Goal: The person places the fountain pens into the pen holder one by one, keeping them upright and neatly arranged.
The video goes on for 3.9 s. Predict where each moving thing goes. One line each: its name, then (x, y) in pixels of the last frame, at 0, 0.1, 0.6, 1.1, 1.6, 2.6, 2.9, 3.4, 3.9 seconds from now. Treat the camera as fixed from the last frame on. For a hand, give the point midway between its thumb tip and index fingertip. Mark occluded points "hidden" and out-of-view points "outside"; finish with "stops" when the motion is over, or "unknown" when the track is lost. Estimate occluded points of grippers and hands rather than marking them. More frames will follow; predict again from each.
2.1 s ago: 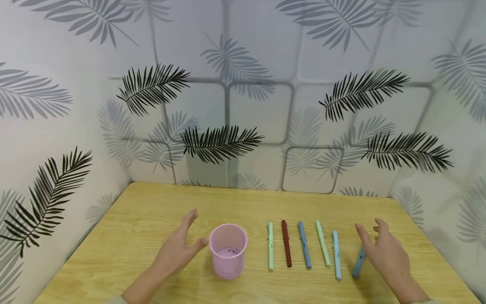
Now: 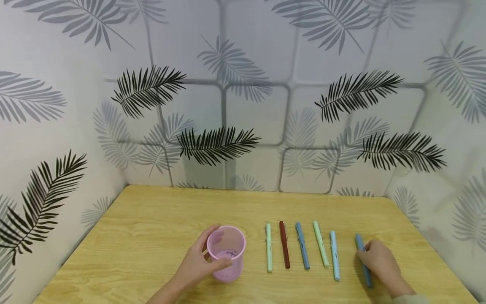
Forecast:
slate blue fountain pen: (364, 261) (365, 260) (364, 255) (358, 245) (345, 234) (312, 218) (301, 214) (283, 214) (269, 215)
right hand: (355, 246) (355, 245) (354, 237) (349, 229) (336, 218) (308, 208) (296, 205) (281, 205) (269, 207)

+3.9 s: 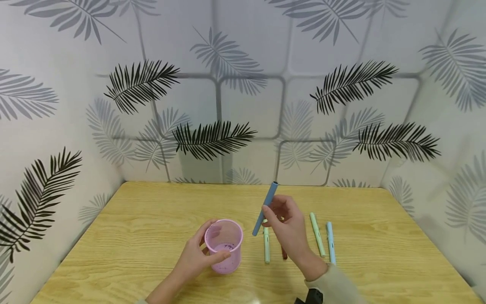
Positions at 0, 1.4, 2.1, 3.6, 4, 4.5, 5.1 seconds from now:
slate blue fountain pen: (265, 209) (240, 229) (230, 237) stops
right hand: (265, 201) (245, 217) (248, 220) (278, 216) (290, 219) (304, 221) (317, 221)

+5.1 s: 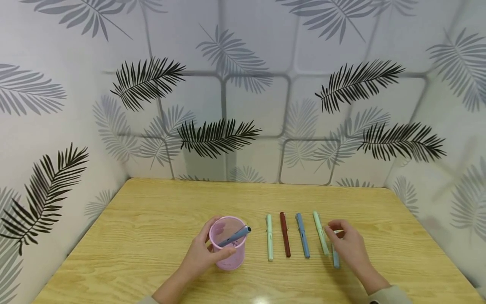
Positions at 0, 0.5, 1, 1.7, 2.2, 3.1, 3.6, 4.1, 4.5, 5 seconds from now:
light blue fountain pen: (335, 249) (335, 249) (335, 244) (336, 245) (337, 243) (342, 238) (345, 234) (343, 228) (339, 225) (333, 224)
right hand: (320, 219) (325, 221) (328, 225) (327, 230) (329, 231) (332, 221) (335, 217) (332, 212) (328, 210) (321, 211)

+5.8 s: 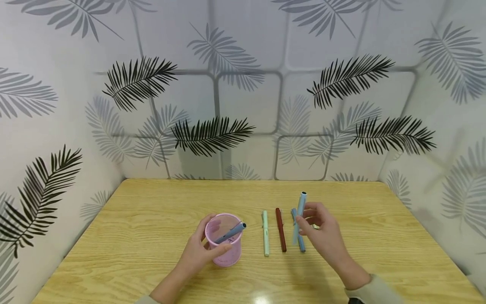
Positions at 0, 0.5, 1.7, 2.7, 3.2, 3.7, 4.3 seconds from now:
light blue fountain pen: (299, 218) (281, 215) (253, 199) (240, 211) (230, 225) (231, 225) (231, 230)
right hand: (294, 208) (278, 205) (253, 189) (243, 203) (242, 207) (246, 211) (254, 213)

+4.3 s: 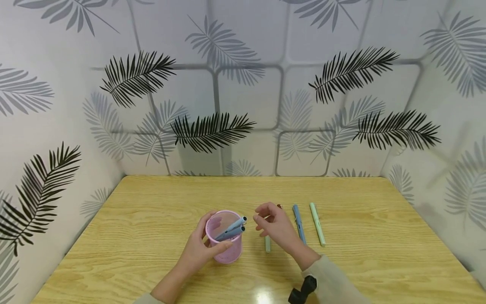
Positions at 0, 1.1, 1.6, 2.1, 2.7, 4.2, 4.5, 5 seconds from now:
right hand: (255, 210) (276, 206) (287, 204) (304, 199) (313, 203) (312, 210) (313, 209) (312, 205)

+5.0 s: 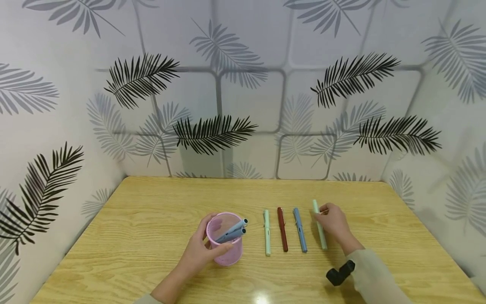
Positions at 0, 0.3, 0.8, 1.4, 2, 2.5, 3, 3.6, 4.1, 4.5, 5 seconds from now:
pale green fountain pen: (320, 224) (319, 221) (312, 216) (303, 209) (291, 207) (276, 203) (260, 196) (248, 203) (243, 212) (225, 224) (225, 224)
right hand: (313, 208) (312, 206) (308, 200) (299, 196) (289, 194) (277, 190) (263, 184) (252, 191) (247, 198) (249, 202) (253, 204)

